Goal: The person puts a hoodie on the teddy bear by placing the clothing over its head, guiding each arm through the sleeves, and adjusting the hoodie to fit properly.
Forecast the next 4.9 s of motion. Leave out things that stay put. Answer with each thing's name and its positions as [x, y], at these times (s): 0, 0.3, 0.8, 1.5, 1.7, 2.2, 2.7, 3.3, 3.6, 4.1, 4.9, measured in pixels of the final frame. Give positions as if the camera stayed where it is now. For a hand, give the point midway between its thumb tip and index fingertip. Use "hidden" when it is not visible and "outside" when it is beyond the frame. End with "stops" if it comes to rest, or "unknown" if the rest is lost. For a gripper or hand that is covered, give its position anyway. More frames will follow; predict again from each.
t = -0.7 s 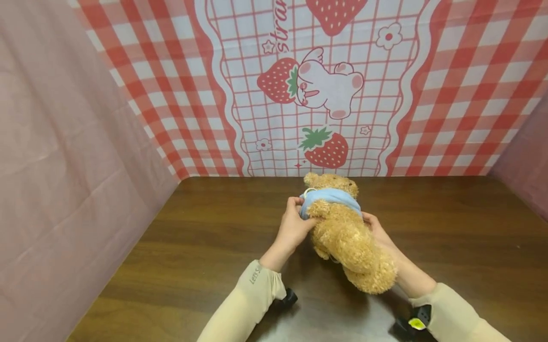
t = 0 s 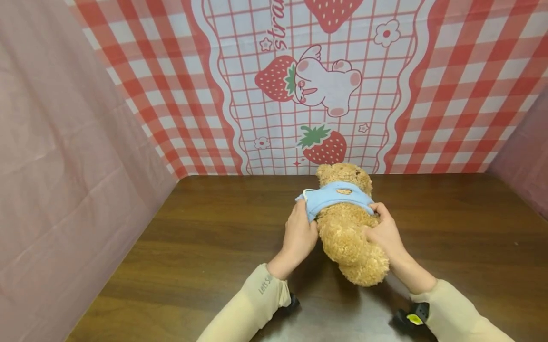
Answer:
tan teddy bear: [348, 220] [349, 215] [335, 211] [327, 201] [321, 200] [329, 203] [345, 203] [345, 208] [343, 210] [342, 228] [344, 232]
light blue toy hoodie: [337, 198] [342, 192] [331, 190] [322, 189] [316, 192] [324, 193] [341, 194] [341, 196] [340, 200] [338, 215] [332, 218]
left hand: [316, 212] [328, 210] [334, 214] [320, 205] [315, 200] [313, 195] [318, 206] [336, 227] [301, 205] [306, 214] [309, 221]
right hand: [366, 218] [367, 212] [363, 203] [358, 212] [352, 220] [355, 217] [358, 213] [361, 206] [357, 208] [360, 234] [331, 219]

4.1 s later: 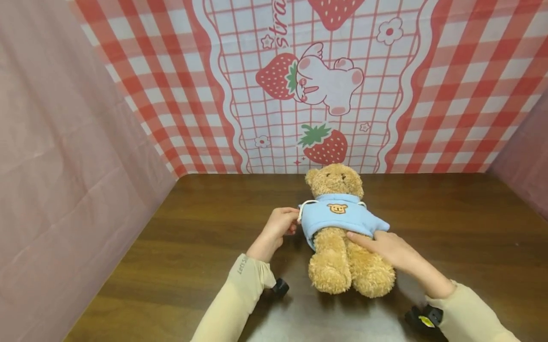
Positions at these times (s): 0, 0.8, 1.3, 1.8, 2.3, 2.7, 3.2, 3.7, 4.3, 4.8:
tan teddy bear: [342, 228] [344, 232] [342, 232] [343, 234] [349, 234] [350, 234] [341, 237] [339, 238] [324, 234] [314, 232]
light blue toy hoodie: [339, 215] [332, 218] [336, 219] [335, 220] [336, 219] [338, 219] [331, 221] [328, 223] [319, 220] [325, 222]
left hand: [306, 214] [309, 220] [314, 224] [303, 215] [312, 216] [317, 213] [300, 206] [303, 208] [299, 203] [318, 219]
right hand: [361, 234] [332, 218] [326, 220] [327, 225] [343, 221] [337, 221] [346, 228] [333, 232] [323, 229] [367, 222]

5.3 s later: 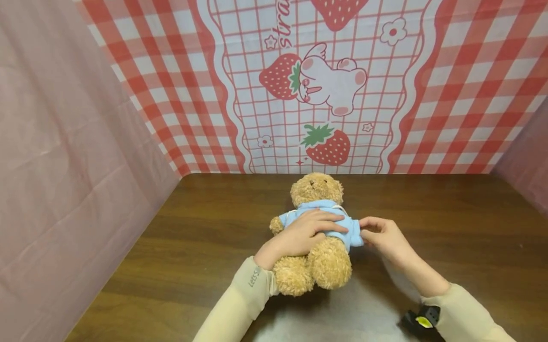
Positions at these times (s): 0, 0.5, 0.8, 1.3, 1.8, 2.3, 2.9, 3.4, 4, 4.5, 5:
tan teddy bear: [315, 234] [314, 233] [313, 232] [314, 233] [318, 237] [320, 238] [327, 237] [336, 235] [343, 233] [340, 230] hidden
light blue toy hoodie: [324, 219] [322, 216] [327, 216] [328, 218] [323, 221] [324, 221] [334, 220] [332, 221] [339, 217] [336, 214] hidden
left hand: [339, 230] [337, 225] [332, 223] [337, 219] [341, 220] [342, 221] [334, 223] [310, 237] [319, 235] [329, 231] unknown
right hand: [361, 227] [353, 222] [362, 214] [359, 216] [362, 211] [363, 208] [359, 209] [363, 239] [362, 239] [359, 235] unknown

